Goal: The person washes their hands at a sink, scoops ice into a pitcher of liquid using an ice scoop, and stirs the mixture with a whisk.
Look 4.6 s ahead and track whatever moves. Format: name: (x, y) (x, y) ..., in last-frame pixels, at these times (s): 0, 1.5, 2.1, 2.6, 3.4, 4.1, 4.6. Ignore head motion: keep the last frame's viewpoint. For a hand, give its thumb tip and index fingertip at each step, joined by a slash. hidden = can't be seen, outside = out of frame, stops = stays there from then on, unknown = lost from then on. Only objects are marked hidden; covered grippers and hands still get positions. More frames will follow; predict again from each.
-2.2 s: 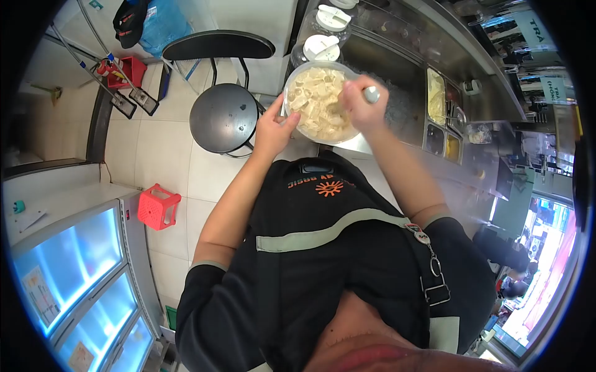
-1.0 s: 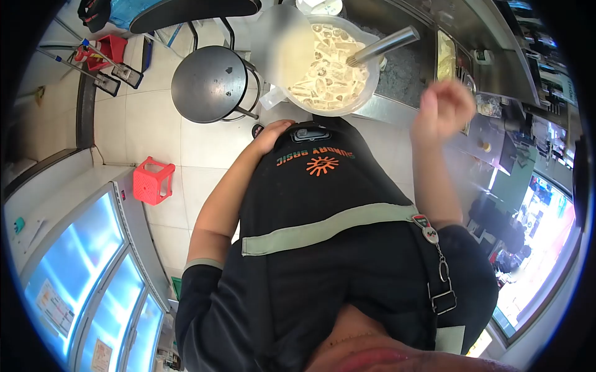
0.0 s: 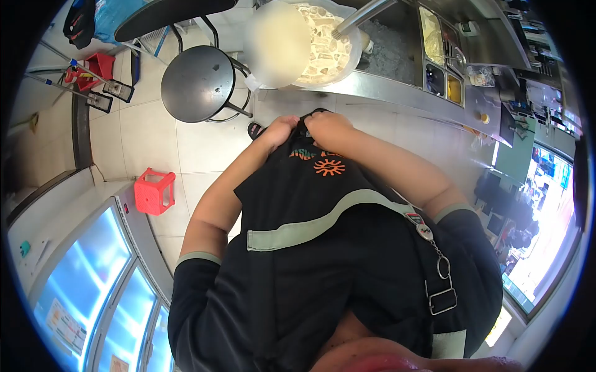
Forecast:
metal whisk: (356, 19) (356, 19) (356, 19) (356, 19) (356, 19) (337, 23) (426, 27)
small black device with white label: hidden (421, 55) (399, 128) hidden hidden hidden hidden
left hand: (297, 119)/(304, 125) (372, 124)/(369, 126) (382, 98)/(382, 102) (366, 99)/(365, 103) (347, 115)/(353, 122) (253, 90)/(235, 74) (255, 70)/(264, 81)
right hand: (321, 141)/(317, 132) (427, 58)/(430, 55) (419, 139)/(410, 122) (393, 118)/(389, 111) (367, 118)/(361, 120) (335, 1)/(339, 3) unknown

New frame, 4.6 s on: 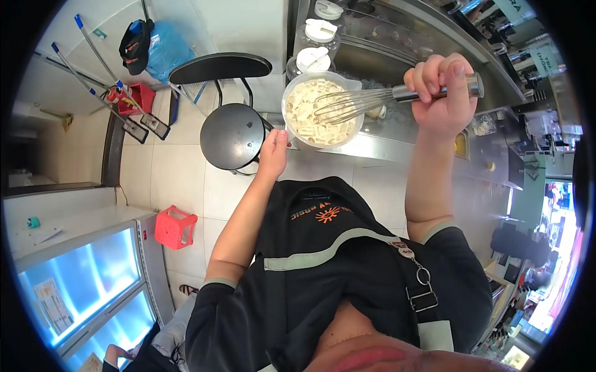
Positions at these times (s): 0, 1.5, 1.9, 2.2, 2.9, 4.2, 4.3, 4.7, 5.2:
metal whisk: (393, 95) (396, 128) (354, 113) (348, 125) (338, 110) (341, 100) (342, 100) (350, 96) (345, 98)
left hand: (283, 131)/(289, 141) (212, 192)/(286, 153) (237, 219)/(231, 206) (273, 259)/(274, 247) (224, 259)/(221, 249) (297, 141)/(295, 139) (299, 139)/(297, 137) (299, 141)/(296, 137) (301, 141)/(290, 129)
right hand: (459, 64)/(444, 83) (455, 118)/(443, 131) (359, 94)/(362, 109) (349, 109)/(351, 121) (330, 87)/(331, 97) (350, 65)/(349, 78) (333, 72)/(338, 84) (364, 65)/(362, 64) (346, 67)/(350, 82)

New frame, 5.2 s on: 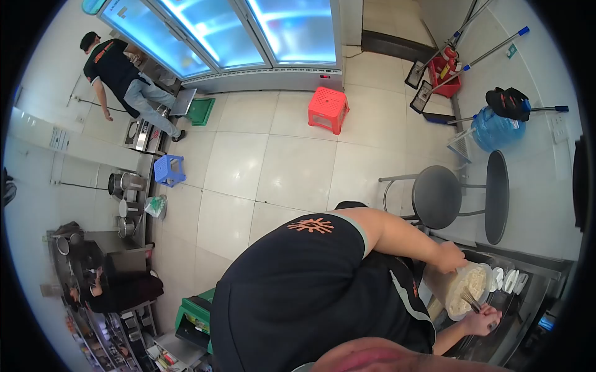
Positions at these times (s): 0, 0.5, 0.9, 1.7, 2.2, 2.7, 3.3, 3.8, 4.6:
large clear plastic pitcher: (461, 289) (463, 279) (467, 286) (464, 284) (464, 285) (468, 289) (469, 272) (470, 206) (466, 198)
metal whisk: (476, 307) (481, 306) (486, 311) (482, 306) (484, 303) (484, 304) (477, 301) (483, 233) (479, 201)
left hand: (450, 274)/(459, 265) (450, 263)/(454, 258) (458, 270)/(460, 262) (453, 268)/(453, 261) (452, 268)/(450, 262) (470, 278)/(454, 274) (464, 249)/(452, 248) (463, 183)/(454, 183) (465, 178)/(453, 174)
right hand: (500, 309)/(491, 312) (495, 306)/(497, 302) (500, 302)/(493, 305) (498, 296)/(491, 300) (500, 296)/(492, 300) (498, 307)/(492, 307) (488, 307)/(486, 299) (493, 241)/(486, 233) (481, 211)/(480, 214)

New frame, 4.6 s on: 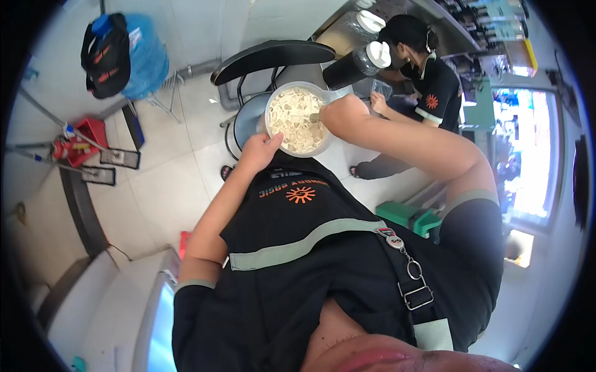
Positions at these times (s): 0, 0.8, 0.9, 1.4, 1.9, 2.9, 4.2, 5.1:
large clear plastic pitcher: (298, 120) (281, 125) (282, 125) (281, 125) (283, 125) (284, 125) (283, 125) (302, 120)
metal whisk: (319, 117) (306, 113) (312, 120) (307, 118) (307, 119) (305, 115) (309, 114) (311, 113)
left hand: (280, 135)/(272, 146) (281, 137)/(269, 150) (282, 138)/(270, 150) (281, 138)/(267, 152) (282, 137)/(269, 152) (283, 138)/(269, 152) (282, 138)/(268, 152) (263, 106)/(273, 103)
right hand: (339, 119)/(338, 116) (319, 114)/(315, 107) (324, 121)/(320, 114) (318, 121)/(314, 114) (315, 117)/(317, 114) (313, 115)/(313, 111) (317, 114)/(317, 111) (322, 109)/(323, 106)

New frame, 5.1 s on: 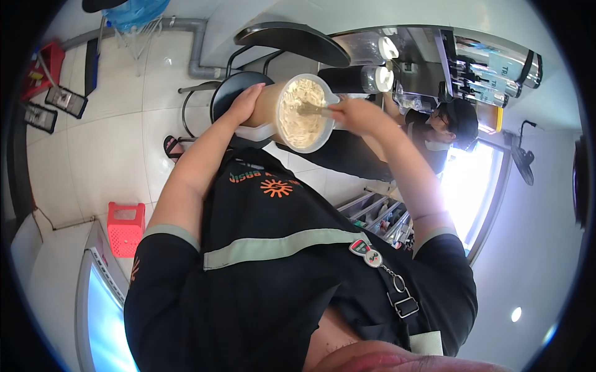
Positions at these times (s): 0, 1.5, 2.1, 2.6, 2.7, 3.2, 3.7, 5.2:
left hand: (259, 85)/(267, 84) (263, 120)/(256, 131) (277, 93)/(276, 82) (276, 137)/(261, 118) (277, 140)/(262, 123) (278, 139)/(258, 127) stops

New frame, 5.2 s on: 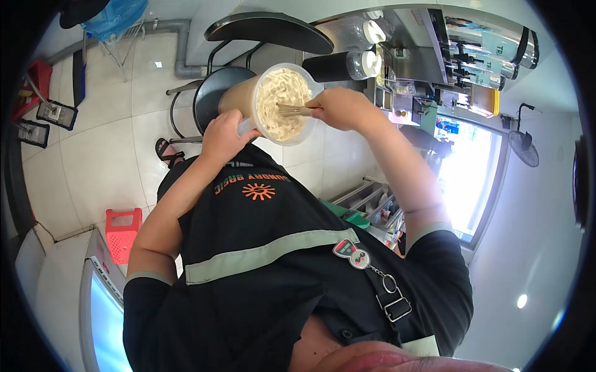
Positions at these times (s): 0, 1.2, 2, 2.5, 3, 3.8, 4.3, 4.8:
metal whisk: (303, 111) (301, 109) (299, 103) (299, 104) (299, 102) (303, 94) (322, 97) (336, 108)
left hand: (257, 132)/(238, 122) (257, 133)/(235, 124) (258, 134)/(238, 124) (258, 135)/(238, 124) (260, 135)/(238, 125) (257, 133)/(236, 125) (256, 132)/(234, 124) (239, 141)/(224, 114)
right hand: (314, 109)/(313, 105) (315, 109)/(314, 106) (312, 105)/(315, 104) (312, 107)/(311, 105) (312, 101)/(307, 97) (313, 95)/(312, 91) (341, 103)/(333, 89) (335, 98)/(333, 99)

